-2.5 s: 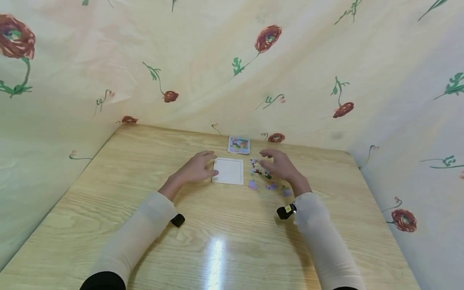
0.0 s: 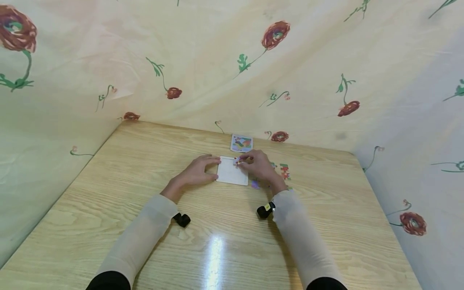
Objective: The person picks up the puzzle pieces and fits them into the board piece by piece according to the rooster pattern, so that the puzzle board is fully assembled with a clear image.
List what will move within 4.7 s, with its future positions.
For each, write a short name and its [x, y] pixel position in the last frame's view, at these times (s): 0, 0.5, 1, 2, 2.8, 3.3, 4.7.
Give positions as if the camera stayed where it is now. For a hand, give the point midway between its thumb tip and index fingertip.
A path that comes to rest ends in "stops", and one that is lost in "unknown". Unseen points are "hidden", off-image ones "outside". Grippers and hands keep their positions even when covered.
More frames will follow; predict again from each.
pink and white corner puzzle piece: [237, 162] [227, 162] stops
light blue edge puzzle piece: [273, 165] [273, 165] [273, 165] [273, 165] [271, 166] [270, 166] [262, 161]
right hand: [246, 162] [237, 162] [235, 162] [235, 161] [274, 161] [281, 165] [272, 162]

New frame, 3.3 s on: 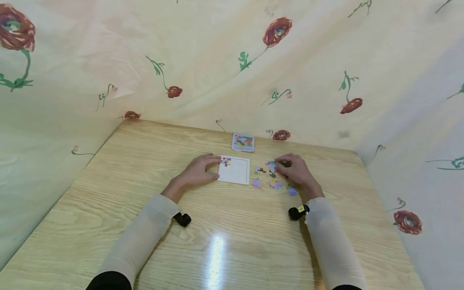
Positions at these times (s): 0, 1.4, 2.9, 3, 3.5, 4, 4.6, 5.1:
light blue edge puzzle piece: [272, 165] [264, 161] [235, 161] stops
right hand: [283, 164] [274, 161] [245, 161] [245, 161] [245, 162] [245, 161] [266, 161] [292, 163]

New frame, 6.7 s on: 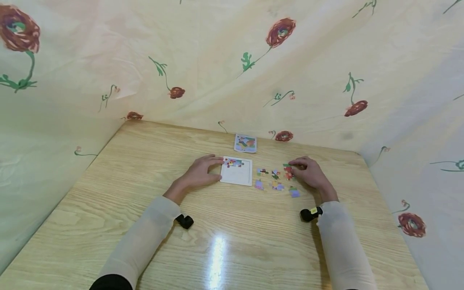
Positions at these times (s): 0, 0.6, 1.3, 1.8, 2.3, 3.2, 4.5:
green and red corner puzzle piece: [288, 168] [284, 165] [264, 163] [251, 163] [246, 164] stops
right hand: [297, 167] [294, 165] [274, 164] [261, 163] [255, 164] [254, 164] [270, 173]

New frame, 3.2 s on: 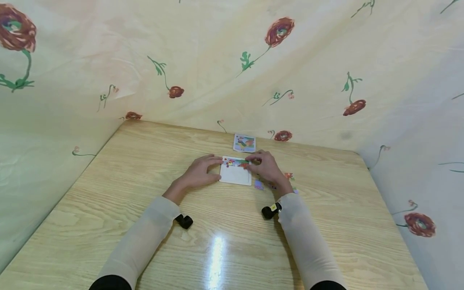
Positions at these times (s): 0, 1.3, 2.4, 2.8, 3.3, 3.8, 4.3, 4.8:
blue, yellow and dark edge puzzle piece: hidden [260, 172] [260, 172] [256, 170] [243, 167] [231, 168] [228, 169] [227, 169]
right hand: [253, 163] [269, 172] [270, 173] [265, 170] [255, 168] [243, 167] [238, 169] [237, 170]

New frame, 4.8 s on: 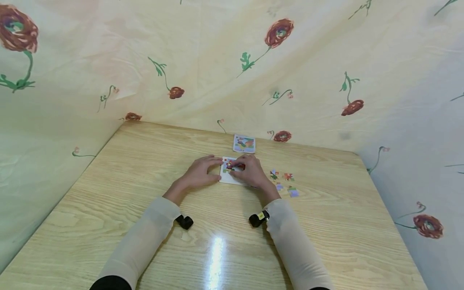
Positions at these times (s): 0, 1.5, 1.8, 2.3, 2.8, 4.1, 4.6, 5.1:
dark green multicolored center puzzle piece: [274, 175] [274, 175] [274, 175] [274, 175] hidden [275, 174] [266, 172] [248, 169]
right hand: [238, 170] [235, 170] [235, 170] [240, 167] [277, 170] [285, 176] [277, 173] [259, 170]

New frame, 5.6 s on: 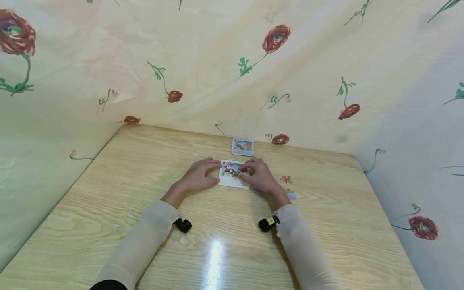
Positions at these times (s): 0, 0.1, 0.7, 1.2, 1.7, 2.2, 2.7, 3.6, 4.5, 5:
red and orange edge puzzle piece: [286, 179] [286, 179] [286, 179] [286, 179] [286, 179] [286, 179] [286, 179] [286, 178] [282, 175] [266, 172]
right hand: [246, 174] [245, 174] [244, 173] [242, 171] [242, 172] [263, 172] [294, 176] [298, 179] [294, 177] [276, 174]

